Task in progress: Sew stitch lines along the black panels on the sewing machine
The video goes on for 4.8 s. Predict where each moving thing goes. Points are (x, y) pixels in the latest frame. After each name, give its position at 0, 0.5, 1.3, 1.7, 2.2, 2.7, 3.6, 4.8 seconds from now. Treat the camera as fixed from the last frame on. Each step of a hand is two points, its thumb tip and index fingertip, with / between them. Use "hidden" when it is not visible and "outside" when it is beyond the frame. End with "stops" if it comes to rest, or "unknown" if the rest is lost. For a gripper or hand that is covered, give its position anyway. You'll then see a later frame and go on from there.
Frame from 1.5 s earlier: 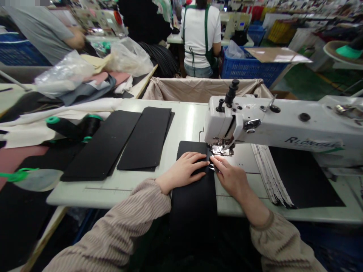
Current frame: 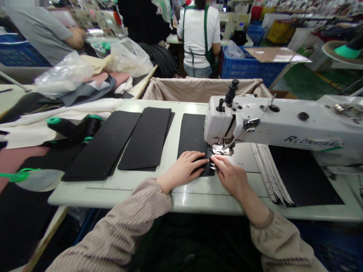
black panel: (196, 141) (196, 133) (195, 125) (195, 124) (194, 126) (185, 147) (193, 191) (197, 192)
thread snips: (216, 168) (216, 169) (217, 169) (217, 168) (217, 168) (220, 167) (264, 217) (261, 209)
left hand: (203, 169)/(210, 162) (203, 167)/(209, 159) (204, 161)/(208, 150) (204, 160)/(210, 149) (201, 161)/(209, 150) (204, 159)/(200, 148) (242, 213)/(240, 206) (235, 239)/(223, 240)
right hand: (219, 168)/(212, 157) (220, 169)/(212, 157) (220, 169)/(213, 158) (220, 169)/(213, 158) (220, 169)/(213, 158) (221, 169)/(216, 160) (262, 222)/(261, 221) (257, 215)/(258, 212)

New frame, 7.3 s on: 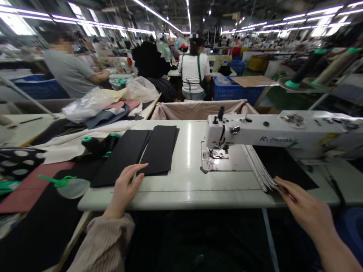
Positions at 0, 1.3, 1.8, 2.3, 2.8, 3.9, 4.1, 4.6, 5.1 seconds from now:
black panel: (284, 164) (203, 195) (202, 192) (203, 190) (201, 186) (199, 159) (199, 155) (198, 146) (198, 139)
thread snips: (285, 192) (217, 169) stops
left hand: (144, 174)/(147, 166) (212, 177)/(213, 162) (212, 177)/(213, 161) (211, 175)/(212, 161) (209, 172)/(213, 165) (208, 169)/(212, 163) (207, 168)/(212, 163) (206, 168)/(211, 163) (207, 164)/(210, 158)
right hand: (284, 191)/(276, 179) (220, 169)/(214, 161) stops

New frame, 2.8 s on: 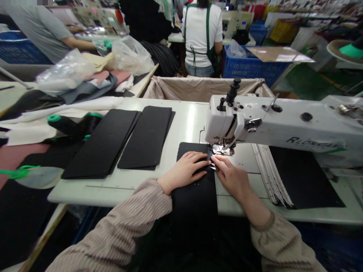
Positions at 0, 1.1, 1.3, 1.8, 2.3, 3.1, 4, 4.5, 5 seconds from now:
black panel: (195, 187) (195, 153) (195, 148) (195, 137) (195, 128) (196, 125) stops
left hand: (206, 173)/(211, 164) (205, 169)/(211, 162) (203, 168)/(210, 162) (202, 167)/(210, 161) (204, 162)/(209, 155) (205, 160)/(209, 149) (205, 160)/(210, 148) (201, 159)/(209, 148) (199, 160)/(210, 150)

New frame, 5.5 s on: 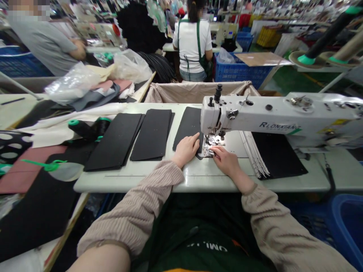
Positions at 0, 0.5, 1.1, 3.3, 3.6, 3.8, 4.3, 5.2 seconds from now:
black panel: (189, 131) (183, 181) (196, 173) (113, 132) (114, 141) stops
black panel: (275, 152) (275, 152) (275, 152) (275, 152) (275, 152) (276, 154) (206, 190) (195, 176)
thread snips: (214, 154) (248, 185) (249, 194) (264, 177) (275, 179) (280, 177) (208, 198) (210, 155)
left hand: (199, 143)/(200, 135) (176, 205)/(190, 191) (236, 190)/(236, 189) (106, 147)/(113, 142) (120, 161)/(123, 150) (148, 161)/(153, 151) (215, 189)/(225, 177) (205, 163)/(206, 149)
right hand: (214, 156)/(210, 149) (243, 183)/(237, 178) (250, 198)/(250, 200) (255, 174)/(253, 161) (269, 178)/(267, 164) (279, 179)/(273, 166) (201, 202)/(195, 198) (213, 156)/(207, 147)

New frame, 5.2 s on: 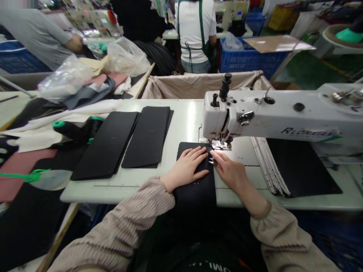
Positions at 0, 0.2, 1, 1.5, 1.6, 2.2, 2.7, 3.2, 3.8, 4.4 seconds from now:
black panel: (196, 186) (196, 185) (196, 185) (195, 184) (195, 182) (194, 166) (194, 154) (194, 143) (194, 131) (192, 122)
left hand: (208, 172)/(210, 155) (207, 172)/(210, 155) (208, 172)/(210, 155) (207, 171)/(210, 155) (207, 169)/(210, 156) (205, 166)/(210, 160) (204, 165)/(210, 160) (202, 164)/(210, 159) (201, 162)/(209, 156) (204, 155)/(207, 146)

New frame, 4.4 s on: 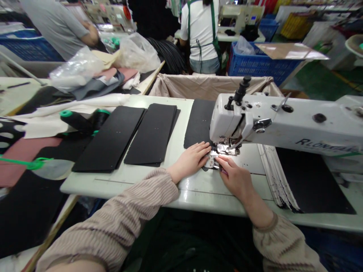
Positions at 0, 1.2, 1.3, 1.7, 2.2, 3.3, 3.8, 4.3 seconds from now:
black panel: (200, 123) (201, 123) (201, 124) (193, 135) (180, 193) (205, 193) (205, 192) (191, 210)
thread snips: (220, 168) (221, 168) (221, 168) (223, 168) (259, 201) (258, 223) (272, 223) (278, 208)
left hand: (209, 158)/(213, 149) (205, 157)/(213, 148) (206, 156)/(213, 148) (207, 151)/(205, 138) (169, 225)/(186, 206) (250, 221)/(248, 218) (219, 236)/(220, 225) (141, 196)/(140, 186)
right hand: (222, 169)/(216, 158) (222, 169)/(216, 158) (222, 169)/(216, 158) (223, 169)/(217, 159) (251, 197)/(245, 187) (259, 230)/(259, 232) (261, 223)/(262, 215) (264, 210)/(261, 203)

